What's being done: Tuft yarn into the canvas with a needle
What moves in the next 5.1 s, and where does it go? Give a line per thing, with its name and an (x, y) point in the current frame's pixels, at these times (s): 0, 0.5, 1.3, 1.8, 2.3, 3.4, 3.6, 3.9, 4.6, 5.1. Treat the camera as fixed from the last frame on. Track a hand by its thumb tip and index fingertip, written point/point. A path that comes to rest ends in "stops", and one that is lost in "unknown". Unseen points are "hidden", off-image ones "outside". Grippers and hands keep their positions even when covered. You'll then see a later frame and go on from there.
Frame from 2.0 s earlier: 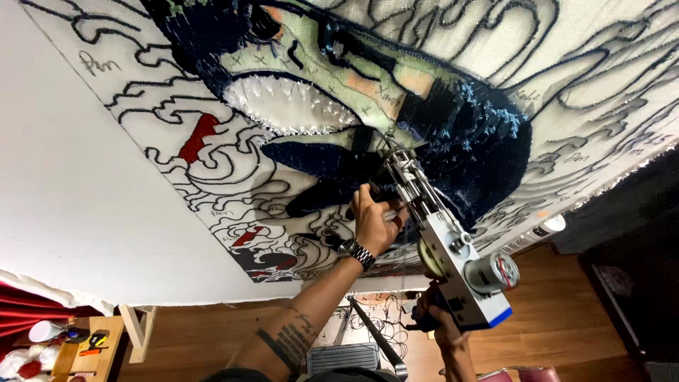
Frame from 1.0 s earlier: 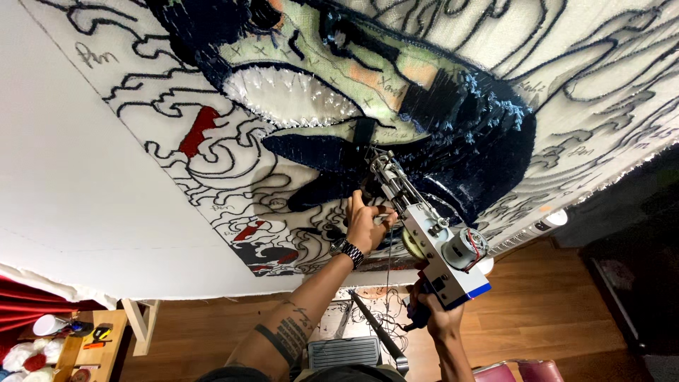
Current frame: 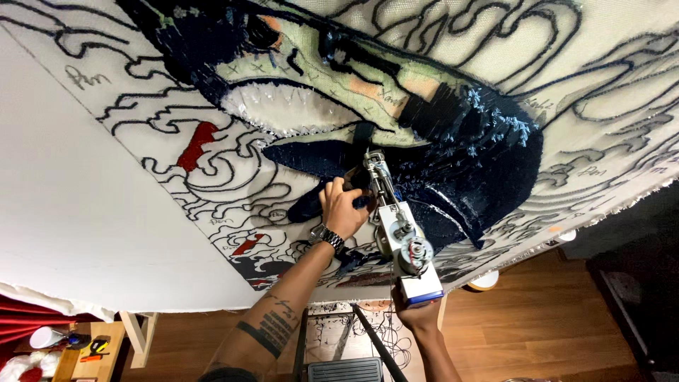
white and silver tufting gun: (401, 228) (399, 226) (403, 218) (405, 214) (429, 227) (425, 260) (426, 258) (420, 244) (396, 227) (398, 225)
left hand: (372, 204)/(363, 193) (368, 195)/(361, 184) (369, 186)/(361, 174) (372, 178)/(361, 167) (380, 199)/(383, 202) (397, 237)/(390, 234) (394, 235)/(388, 233) (391, 225)/(385, 221) (370, 197)/(362, 186) (371, 191)/(363, 182)
right hand: (395, 290)/(405, 273) (383, 289)/(391, 275) (384, 286)/(394, 269) (388, 283)/(398, 268) (410, 294)/(415, 279) (411, 326)/(415, 300) (408, 322)/(415, 298) (405, 309)/(411, 300) (377, 290)/(390, 274) (398, 286)/(394, 268)

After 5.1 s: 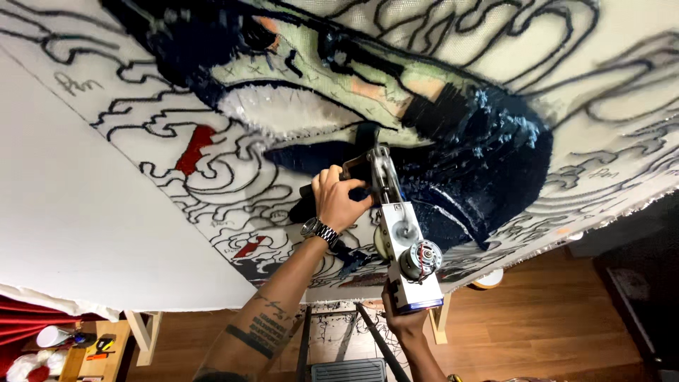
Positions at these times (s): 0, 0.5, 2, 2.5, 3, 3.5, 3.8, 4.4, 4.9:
white and silver tufting gun: (403, 228) (405, 221) (458, 281) (443, 276) (434, 264) (424, 247) (411, 233) (405, 233) (406, 227)
left hand: (375, 194)/(366, 185) (376, 186)/(368, 176) (421, 239)/(412, 235) (412, 252)/(395, 238) (403, 249)/(386, 235) (398, 230)/(384, 215) (387, 212)/(374, 203) (374, 203)/(365, 195) (375, 194)/(368, 185)
right hand: (403, 290)/(399, 271) (410, 284)/(403, 270) (432, 352)/(436, 332) (425, 348)/(429, 326) (417, 336)/(422, 313) (411, 314)/(416, 306) (397, 296)/(411, 285) (384, 298)/(394, 280) (411, 290)/(403, 271)

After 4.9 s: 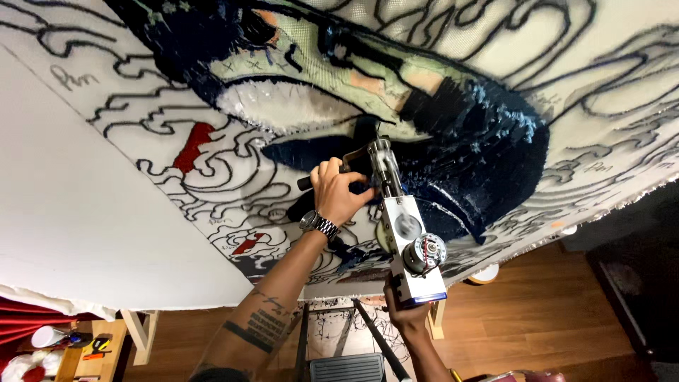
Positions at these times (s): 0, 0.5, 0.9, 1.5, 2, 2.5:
white and silver tufting gun: (404, 222) (409, 214) (420, 220) (454, 261) (441, 260) (438, 258)
left hand: (373, 189)/(366, 180) (381, 182)/(368, 174) (386, 195)/(377, 191) (407, 230)/(398, 229) (402, 233)/(394, 238) (401, 235)/(397, 238)
right hand: (409, 284)/(401, 265) (406, 284)/(405, 267) (404, 287)/(410, 276) (438, 338)/(436, 306) (426, 335)/(424, 306) (424, 331)/(428, 306)

